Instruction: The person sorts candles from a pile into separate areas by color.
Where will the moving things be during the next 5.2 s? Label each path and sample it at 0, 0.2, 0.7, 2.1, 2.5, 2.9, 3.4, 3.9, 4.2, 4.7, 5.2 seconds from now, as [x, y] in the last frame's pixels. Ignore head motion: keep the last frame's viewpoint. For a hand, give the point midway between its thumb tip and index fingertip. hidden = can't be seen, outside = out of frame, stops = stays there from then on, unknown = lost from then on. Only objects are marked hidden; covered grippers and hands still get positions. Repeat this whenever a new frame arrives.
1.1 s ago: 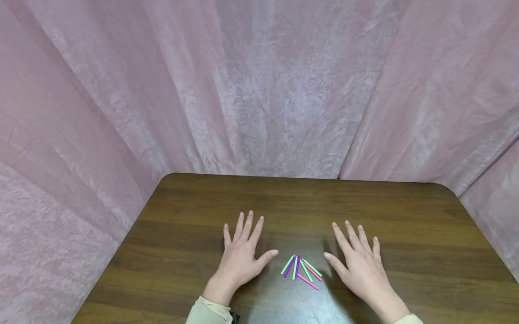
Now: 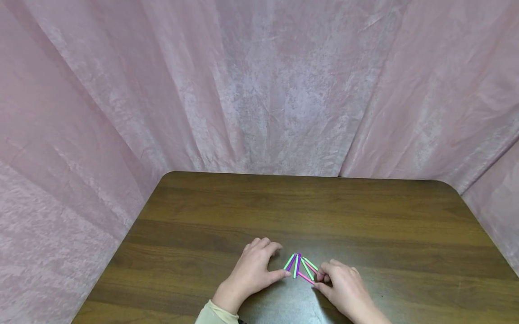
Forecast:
pink candle: [307, 280] [308, 280] [308, 279] [307, 278] [307, 276] [309, 268] [310, 261] [307, 252] [306, 247] [303, 240] [302, 241]
left hand: [284, 261] [284, 264] [284, 265] [282, 265] [283, 266] [286, 267] [290, 269] [297, 270] [299, 271] [301, 268] [302, 266]
right hand: [313, 283] [314, 285] [314, 284] [315, 281] [315, 279] [314, 273] [316, 261] [313, 252] [312, 246] [309, 239] [308, 240]

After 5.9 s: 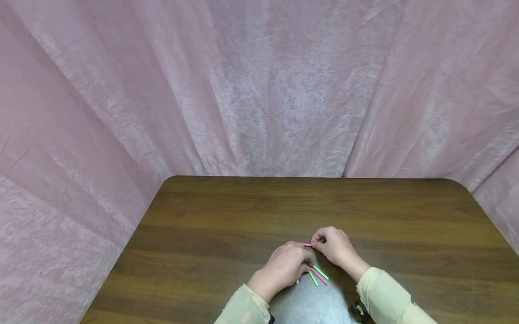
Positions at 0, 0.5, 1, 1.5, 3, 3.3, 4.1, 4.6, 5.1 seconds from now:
pink candle: [318, 275] [319, 276] [319, 276] [319, 276] [314, 266] [309, 260] [304, 245] stops
left hand: [306, 268] [306, 269] [306, 269] [307, 270] [301, 261] [296, 256] [292, 244] [292, 240] [292, 239]
right hand: [310, 245] [310, 245] [311, 246] [311, 245] [311, 245] [313, 246] [321, 270] [321, 275] [321, 277]

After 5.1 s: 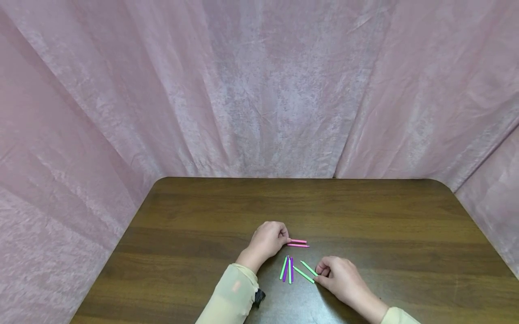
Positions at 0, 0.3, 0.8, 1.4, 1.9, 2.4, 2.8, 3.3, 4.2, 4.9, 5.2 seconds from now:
green candle: [311, 269] [310, 269] [311, 269] [308, 269] [309, 267] [307, 264] [303, 260] [297, 258] [285, 255] [275, 254] [271, 254]
left hand: [286, 239] [286, 240] [285, 241] [285, 241] [284, 241] [279, 253] [280, 261] [279, 269] [278, 276] stops
right hand: [314, 276] [314, 276] [316, 276] [318, 273] [316, 271] [315, 267] [310, 263] [304, 259] [292, 255] [282, 253] [278, 252]

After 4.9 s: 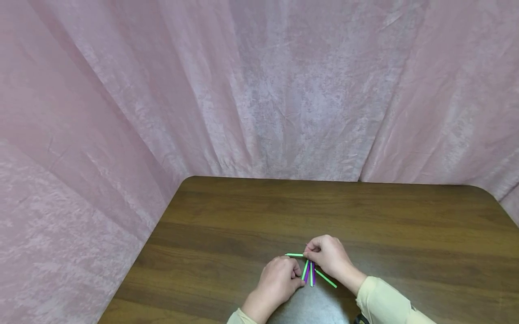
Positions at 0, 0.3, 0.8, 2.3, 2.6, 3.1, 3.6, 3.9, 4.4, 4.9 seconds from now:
right hand: [303, 254] [299, 253] [296, 253] [296, 255] [299, 253] [310, 255] [322, 260] [325, 263] [328, 269] [330, 274]

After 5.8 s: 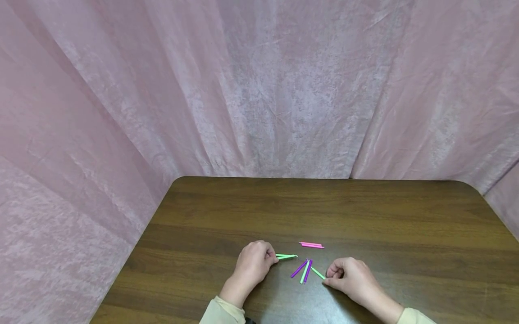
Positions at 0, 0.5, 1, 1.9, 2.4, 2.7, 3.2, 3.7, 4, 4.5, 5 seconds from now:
left hand: [272, 259] [269, 254] [270, 252] [270, 251] [269, 252] [269, 252] [272, 254] [287, 272] [292, 276] [295, 278] [297, 281]

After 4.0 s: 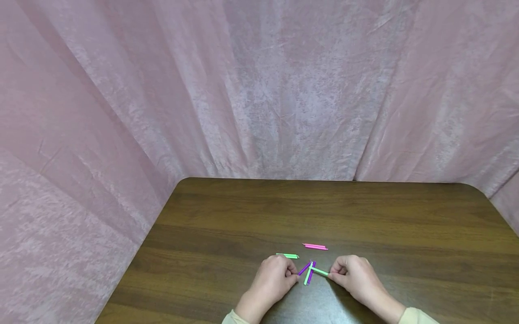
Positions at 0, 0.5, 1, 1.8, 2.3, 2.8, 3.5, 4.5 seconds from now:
green candle: [320, 272] [319, 271] [317, 271] [308, 265] [299, 262] [295, 262] [289, 259] [288, 258]
left hand: [295, 277] [299, 279] [300, 282] [302, 286] stops
right hand: [327, 276] [327, 276] [325, 275] [316, 267] [307, 263] [302, 262] [296, 258] [295, 259]

